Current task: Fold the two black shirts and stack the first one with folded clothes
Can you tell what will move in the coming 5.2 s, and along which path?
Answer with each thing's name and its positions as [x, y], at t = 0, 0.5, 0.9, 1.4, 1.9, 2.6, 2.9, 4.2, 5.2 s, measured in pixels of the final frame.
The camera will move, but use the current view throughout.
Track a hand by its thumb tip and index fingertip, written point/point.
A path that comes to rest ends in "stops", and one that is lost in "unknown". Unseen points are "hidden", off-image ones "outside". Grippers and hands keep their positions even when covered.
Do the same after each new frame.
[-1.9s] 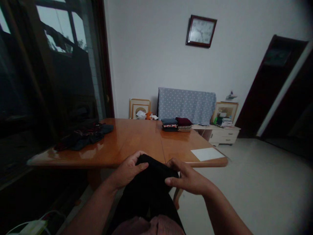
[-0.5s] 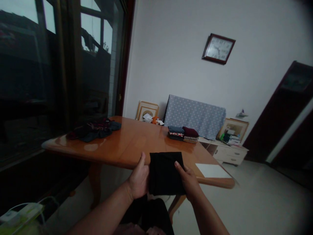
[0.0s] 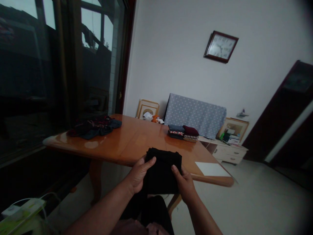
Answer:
black shirt: [163, 172] [163, 177] [163, 182] [165, 179] [170, 179] [170, 171] [167, 169] [160, 152] [161, 152]
left hand: [156, 159]/[158, 154] [159, 164]/[161, 158] [165, 175]/[168, 168] [156, 158]/[158, 154] [163, 170]/[165, 162] [160, 164]/[167, 166] [161, 162]/[163, 165] [151, 157]/[153, 148] [151, 159]/[155, 148]
right hand: [174, 168]/[170, 162] [176, 172]/[175, 164] [169, 186]/[172, 162] [174, 175]/[171, 169] [182, 172]/[177, 165] [182, 163]/[176, 161] [177, 163]/[173, 165] [174, 160]/[173, 152] [171, 162]/[168, 157]

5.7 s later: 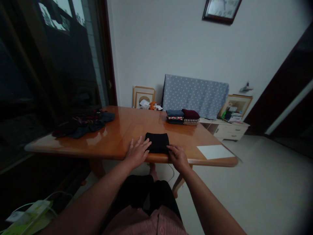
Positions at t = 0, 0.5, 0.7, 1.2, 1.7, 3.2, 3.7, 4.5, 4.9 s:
left hand: [148, 151]/[152, 143] [147, 151]/[152, 144] [147, 151]/[153, 143] [155, 137]/[156, 133] [156, 139]/[155, 136] [159, 142]/[156, 136] [162, 143]/[161, 137] [166, 153]/[165, 140] [166, 154]/[165, 140]
right hand: [171, 152]/[167, 147] [165, 132]/[162, 132] [154, 136]/[157, 134] [155, 139]/[157, 135] [156, 139]/[158, 134] unknown

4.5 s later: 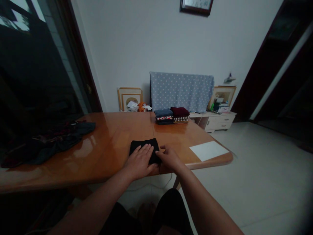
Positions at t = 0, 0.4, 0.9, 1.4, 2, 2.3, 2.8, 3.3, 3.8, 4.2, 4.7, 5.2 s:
black shirt: [145, 151] [145, 151] [145, 158] [145, 159] [144, 154] [140, 149] [110, 186] [110, 206] [112, 206] [112, 206] [116, 205] [117, 210]
left hand: [156, 165]/[154, 149] [156, 165]/[154, 149] [156, 183]/[156, 158] [153, 177]/[156, 158] [150, 165]/[153, 153] [138, 151]/[138, 143] [102, 180]/[111, 169] [101, 202]/[114, 179] [101, 202]/[114, 183] [102, 201]/[113, 185] [107, 199]/[117, 181] [107, 203]/[120, 181]
right hand: [158, 152]/[161, 148] [158, 157]/[159, 148] [157, 167]/[161, 160] [160, 169]/[158, 177] [160, 161]/[155, 168] [166, 160]/[161, 161] [150, 183]/[149, 174] [145, 186]/[147, 189] [147, 182]/[145, 191] [148, 186]/[154, 183] [142, 194]/[142, 187] [133, 202]/[134, 182]

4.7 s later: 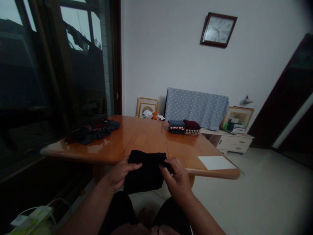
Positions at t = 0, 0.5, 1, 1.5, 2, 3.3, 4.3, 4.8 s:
black shirt: [146, 172] [147, 174] [148, 172] [144, 179] [151, 188] [173, 182] [174, 183] [169, 185]
left hand: [142, 166]/[146, 159] [143, 167]/[148, 159] [145, 160]/[148, 156] [154, 169]/[156, 164] [153, 167]/[151, 162] [153, 193]/[156, 183] [153, 177]/[153, 167] [160, 175]/[158, 174]
right hand: [163, 168]/[162, 166] [160, 168]/[157, 161] [163, 164]/[161, 160] [145, 180]/[154, 149] [155, 177]/[155, 171] [184, 172]/[185, 171] [184, 172]/[186, 172] [176, 173]/[176, 171]

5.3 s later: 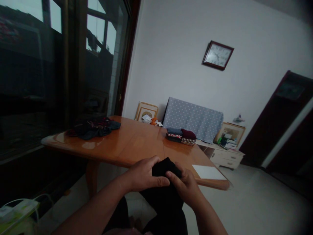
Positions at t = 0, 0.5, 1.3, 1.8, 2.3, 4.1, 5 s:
black shirt: [162, 184] [157, 189] [157, 171] [159, 171] [159, 166] stops
left hand: [168, 183]/[162, 170] [167, 178]/[167, 172] [155, 174]/[157, 169] [168, 191]/[167, 173] [138, 156]/[150, 161] [152, 172]/[150, 159] [150, 164]/[151, 160]
right hand: [169, 174]/[167, 173] [170, 167]/[168, 174] [170, 163]/[158, 175] [163, 164]/[162, 168] [172, 161]/[167, 157] [174, 160]/[170, 161] unknown

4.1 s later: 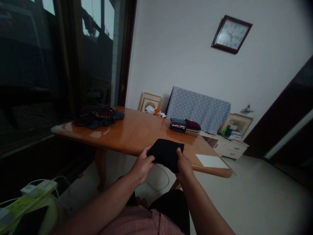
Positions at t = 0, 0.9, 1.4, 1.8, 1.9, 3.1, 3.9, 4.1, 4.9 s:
black shirt: [166, 155] [166, 154] [160, 158] [160, 160] [160, 161] [168, 141] [174, 123] [178, 116] [180, 116]
left hand: [156, 159]/[154, 147] [154, 151]/[156, 148] [152, 149]/[158, 152] [153, 152]/[156, 151] [154, 152]/[157, 151] [162, 135]/[165, 137] [170, 122]/[170, 120] [174, 115]/[173, 113] [178, 114]/[176, 114]

